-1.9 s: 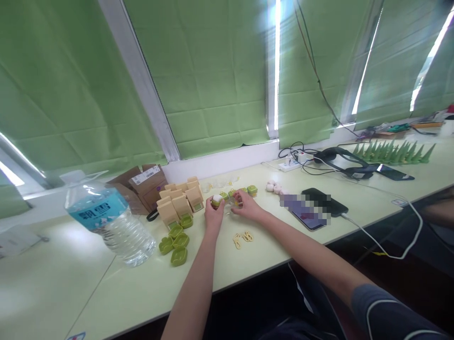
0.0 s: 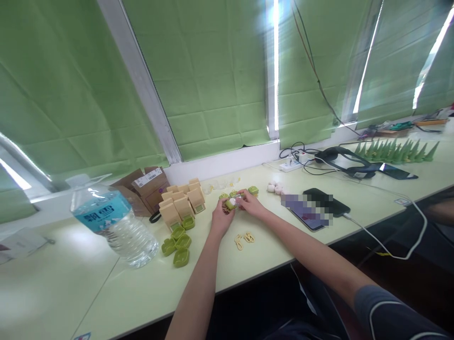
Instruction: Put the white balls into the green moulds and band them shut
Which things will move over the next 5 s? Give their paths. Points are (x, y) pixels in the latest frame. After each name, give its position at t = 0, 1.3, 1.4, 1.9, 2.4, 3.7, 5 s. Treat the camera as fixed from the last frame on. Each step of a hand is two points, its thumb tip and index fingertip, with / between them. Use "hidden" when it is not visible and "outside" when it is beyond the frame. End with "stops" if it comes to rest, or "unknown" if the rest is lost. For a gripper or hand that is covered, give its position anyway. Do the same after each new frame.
green mould: (229, 204) (229, 202) (226, 201) (231, 208) (230, 205) (218, 207) (215, 204)
clear plastic cover: (238, 201) (231, 206) (229, 206) hidden hidden hidden hidden
left hand: (234, 210)/(230, 200) (236, 207)/(226, 195) (234, 206)/(224, 195) (232, 205)/(232, 204) (238, 211)/(230, 201) (222, 213)/(217, 204) (221, 212)/(227, 209)
right hand: (237, 199)/(237, 196) (235, 199)/(234, 199) (234, 202)/(232, 199) (231, 209)/(235, 206) (234, 204)/(232, 201) (231, 231)/(232, 229) (236, 235)/(236, 233)

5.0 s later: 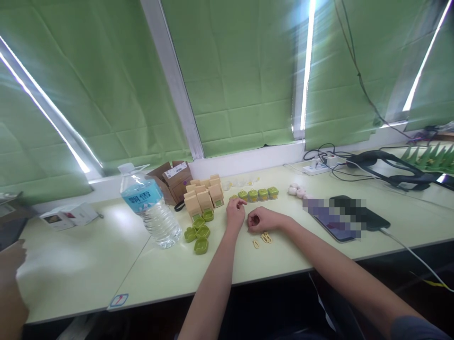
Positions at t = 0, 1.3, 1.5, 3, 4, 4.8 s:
green mould: (208, 215) (208, 212) (209, 213) (247, 207) (245, 198) (246, 202)
yellow band: hidden (254, 210) (254, 210) (253, 208) (253, 202) (254, 196)
left hand: (239, 207)/(246, 205) (228, 208)/(227, 205) (231, 208)/(230, 205) (249, 212)/(256, 203) (251, 204)/(245, 192) (250, 207)/(246, 195)
right hand: (253, 231)/(253, 230) (252, 214)/(250, 215) (253, 215)/(250, 215) (251, 218)/(246, 208) (252, 203)/(251, 195) (254, 199)/(252, 195)

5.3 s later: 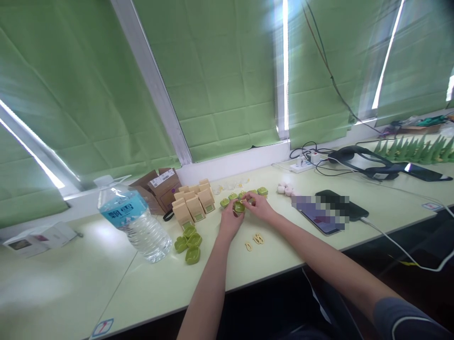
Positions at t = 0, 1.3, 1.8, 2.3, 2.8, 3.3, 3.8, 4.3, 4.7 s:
right hand: (243, 203)/(241, 201) (245, 210)/(241, 207) (245, 210)/(242, 208) (247, 211)/(244, 210) stops

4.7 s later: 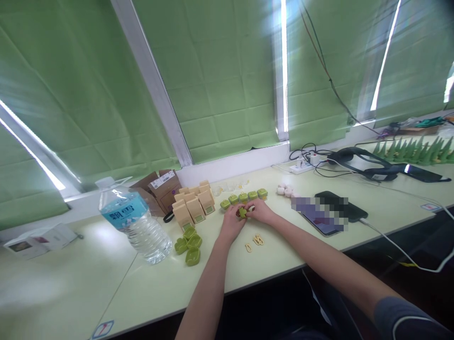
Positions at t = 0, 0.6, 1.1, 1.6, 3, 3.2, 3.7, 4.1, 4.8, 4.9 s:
right hand: (246, 215)/(243, 214) (244, 210)/(240, 210) (241, 209)/(242, 205) (243, 211)/(245, 205) (245, 212)/(243, 208) (245, 213)/(244, 209) (245, 213)/(244, 210) (245, 214)/(244, 210) (243, 212)/(244, 211) (245, 203)/(246, 209)

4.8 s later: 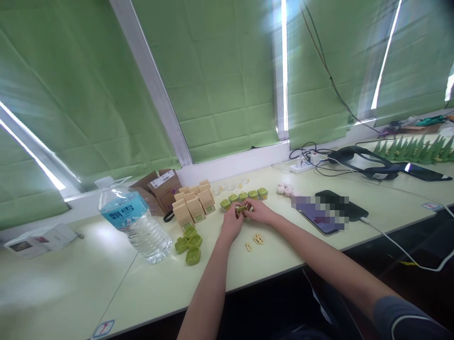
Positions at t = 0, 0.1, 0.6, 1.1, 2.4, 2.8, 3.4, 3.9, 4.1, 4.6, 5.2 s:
right hand: (243, 211)/(244, 210) (245, 202)/(245, 208) (279, 190)/(277, 180) (283, 193)/(278, 188) (245, 208)/(243, 202) (244, 205)/(243, 203) (244, 206)/(243, 200) (244, 205)/(245, 200) (244, 204)/(245, 200) (244, 206)/(243, 201) (244, 208)/(240, 202)

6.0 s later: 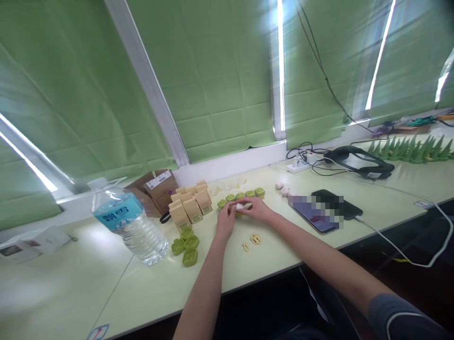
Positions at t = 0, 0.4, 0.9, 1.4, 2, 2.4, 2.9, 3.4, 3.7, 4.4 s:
white ball: (239, 206) (239, 207) (239, 208) (240, 208) (238, 207) (240, 207) (242, 206) (241, 203) (242, 218) hidden
left hand: (235, 206)/(237, 205) (235, 207)/(236, 206) (235, 208)/(236, 206) (235, 207)/(236, 206) (234, 206)/(235, 205) (239, 207)/(237, 204) (239, 210)/(238, 204) (239, 209)/(236, 201) (241, 209)/(240, 204) (246, 211)/(240, 202)
right hand: (239, 210)/(235, 204) (239, 212)/(236, 206) (240, 213)/(235, 207) (240, 213)/(234, 207) (239, 207)/(236, 206) (239, 207)/(238, 204) (240, 212)/(239, 205) (241, 206)/(239, 203) (242, 207)/(241, 207) (240, 203)/(243, 209)

